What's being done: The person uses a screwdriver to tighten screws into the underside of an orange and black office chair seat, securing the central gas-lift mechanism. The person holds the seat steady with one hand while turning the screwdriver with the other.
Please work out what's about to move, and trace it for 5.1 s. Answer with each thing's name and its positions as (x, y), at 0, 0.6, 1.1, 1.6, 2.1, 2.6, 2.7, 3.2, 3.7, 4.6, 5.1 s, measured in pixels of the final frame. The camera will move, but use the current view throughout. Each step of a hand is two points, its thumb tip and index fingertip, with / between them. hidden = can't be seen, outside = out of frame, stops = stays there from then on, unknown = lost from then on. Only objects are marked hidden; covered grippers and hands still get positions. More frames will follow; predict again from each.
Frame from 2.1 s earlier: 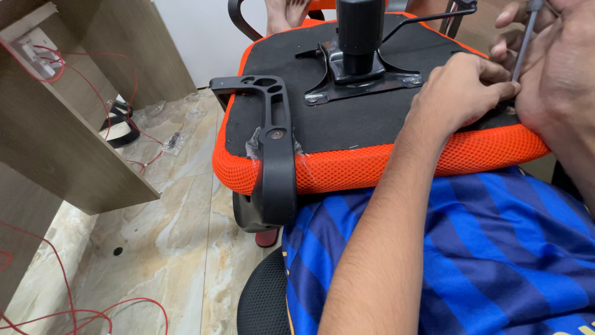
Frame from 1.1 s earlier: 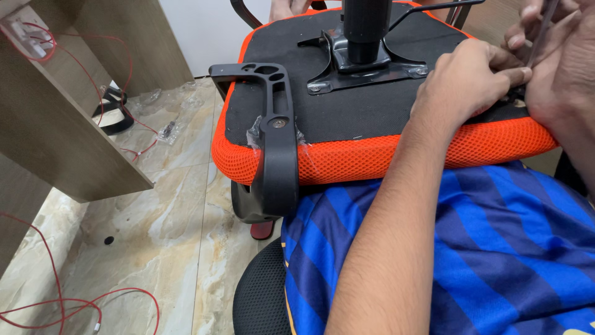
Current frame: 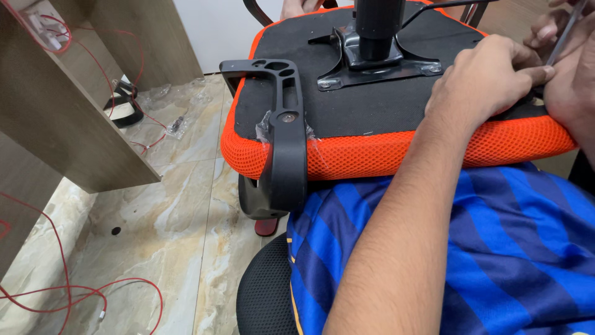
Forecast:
red and black screwdriver: (568, 30) (565, 34) (550, 40) (570, 33) (568, 35) (562, 46) (558, 48) (548, 63) (521, 69) (530, 17) (537, 10)
left hand: (550, 75)/(533, 60) (550, 79)/(537, 69) (544, 83)/(517, 65) (558, 80)/(533, 68) (550, 90)/(545, 71) (552, 92)/(542, 68) (549, 92)/(538, 77) (523, 50)/(515, 39) (499, 30)/(489, 21) (504, 39)/(486, 22) (498, 42)/(485, 18)
right hand: outside/(569, 31) outside/(562, 29) (591, 21)/(559, 36) outside/(568, 37) outside/(567, 43) outside/(568, 40) (593, 33)/(568, 40) (588, 19)/(579, 40) (503, 6)/(497, 7) (496, 7)/(495, 11) (507, 3)/(506, 9)

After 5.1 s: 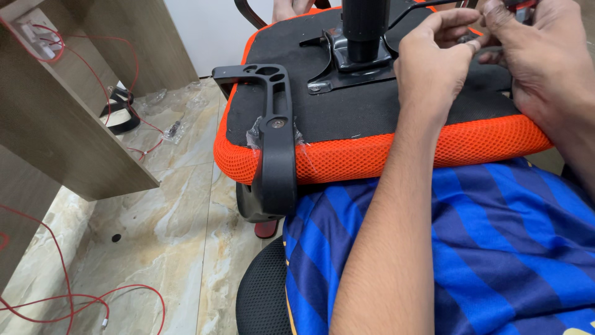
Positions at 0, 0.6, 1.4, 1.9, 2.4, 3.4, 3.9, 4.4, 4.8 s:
red and black screwdriver: (519, 7) (485, 16) (490, 1) (492, 0) outside outside (495, 15) (448, 7) outside
small dark metal screw: (464, 40) (443, 38) (461, 22) (467, 14) (469, 17) hidden hidden hidden hidden
left hand: (483, 39)/(470, 15) (457, 43)/(439, 24) (465, 29)/(452, 24) (466, 24)/(458, 18) (468, 23)/(462, 11) (467, 23)/(465, 22) (449, 26)/(455, 42) (420, 41)/(422, 46) (420, 53)/(414, 57)
right hand: (489, 1)/(488, 6) (461, 43)/(455, 34) (480, 15)/(472, 26) (484, 14)/(475, 18) (488, 17)/(481, 17) (486, 15)/(485, 16) outside/(487, 12) outside outside

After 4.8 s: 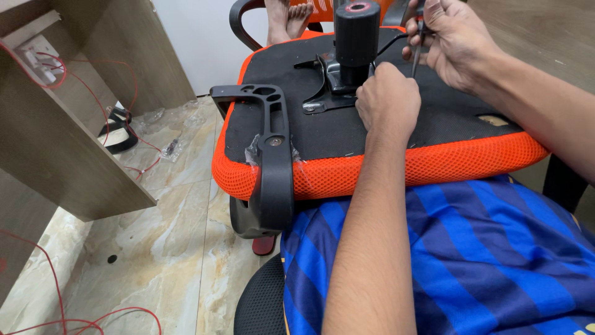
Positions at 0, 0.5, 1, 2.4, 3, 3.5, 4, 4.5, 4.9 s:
red and black screwdriver: (420, 30) (427, 0) outside (413, 9) (409, 18) (421, 24) (407, 18) (415, 6) (420, 17)
left hand: (403, 82)/(398, 86) (410, 92)/(408, 87) (410, 82)/(405, 84) stops
right hand: outside/(416, 16) outside/(415, 18) outside/(416, 27) (415, 12)/(410, 19) (423, 6)/(411, 20) (431, 8)/(414, 20) (412, 13)/(406, 19) (412, 13)/(411, 16) (425, 16)/(412, 23)

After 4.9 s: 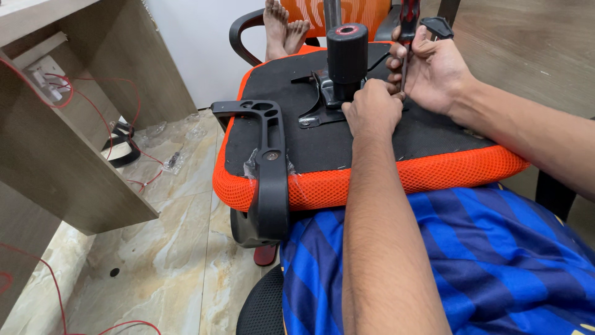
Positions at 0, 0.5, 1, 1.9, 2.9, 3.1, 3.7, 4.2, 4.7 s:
right hand: (413, 33)/(401, 38) (400, 35)/(395, 38) (413, 23)/(407, 38) (416, 21)/(408, 33) (434, 12)/(408, 39) (410, 26)/(402, 31) (420, 19)/(409, 26) (406, 31)/(405, 25) (405, 33)/(403, 29)

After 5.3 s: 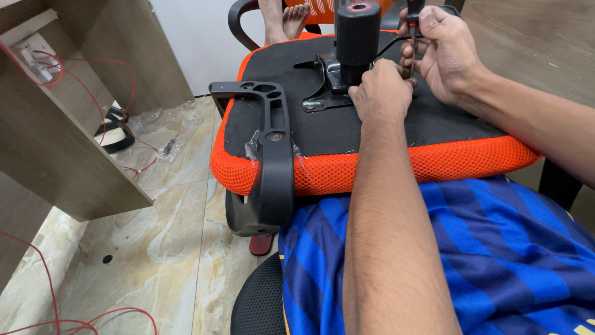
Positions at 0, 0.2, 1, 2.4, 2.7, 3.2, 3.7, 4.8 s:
red and black screwdriver: (414, 20) (416, 22) (416, 25) (421, 26) (422, 35) (424, 42) (421, 31) (421, 23)
right hand: (422, 9)/(409, 16) (419, 9)/(417, 10) (419, 8)/(415, 5) (434, 6)/(420, 16) (429, 7)/(415, 22) (421, 10)/(422, 16) (429, 10)/(420, 18) (422, 10)/(423, 15)

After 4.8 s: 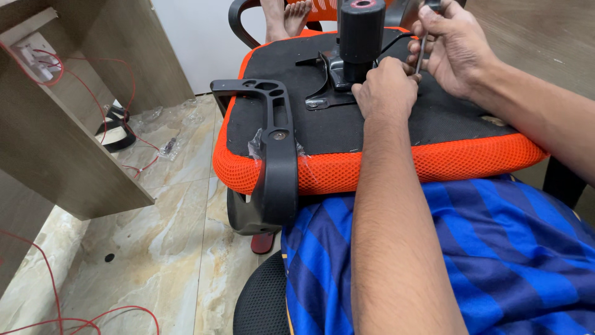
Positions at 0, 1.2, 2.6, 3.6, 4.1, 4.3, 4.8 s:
red and black screwdriver: (428, 23) (422, 36) (432, 28) (445, 0) outside outside outside
left hand: (418, 78)/(411, 79) (420, 75)/(408, 74) (423, 74)/(417, 71) (427, 73)/(412, 70) (426, 73)/(415, 74) (425, 70)/(417, 70) (426, 69)/(415, 65)
right hand: (428, 10)/(429, 15) (427, 6)/(422, 17) outside/(429, 8) (434, 16)/outside (419, 27)/(419, 22) (427, 21)/(422, 27) (421, 34)/(424, 33)

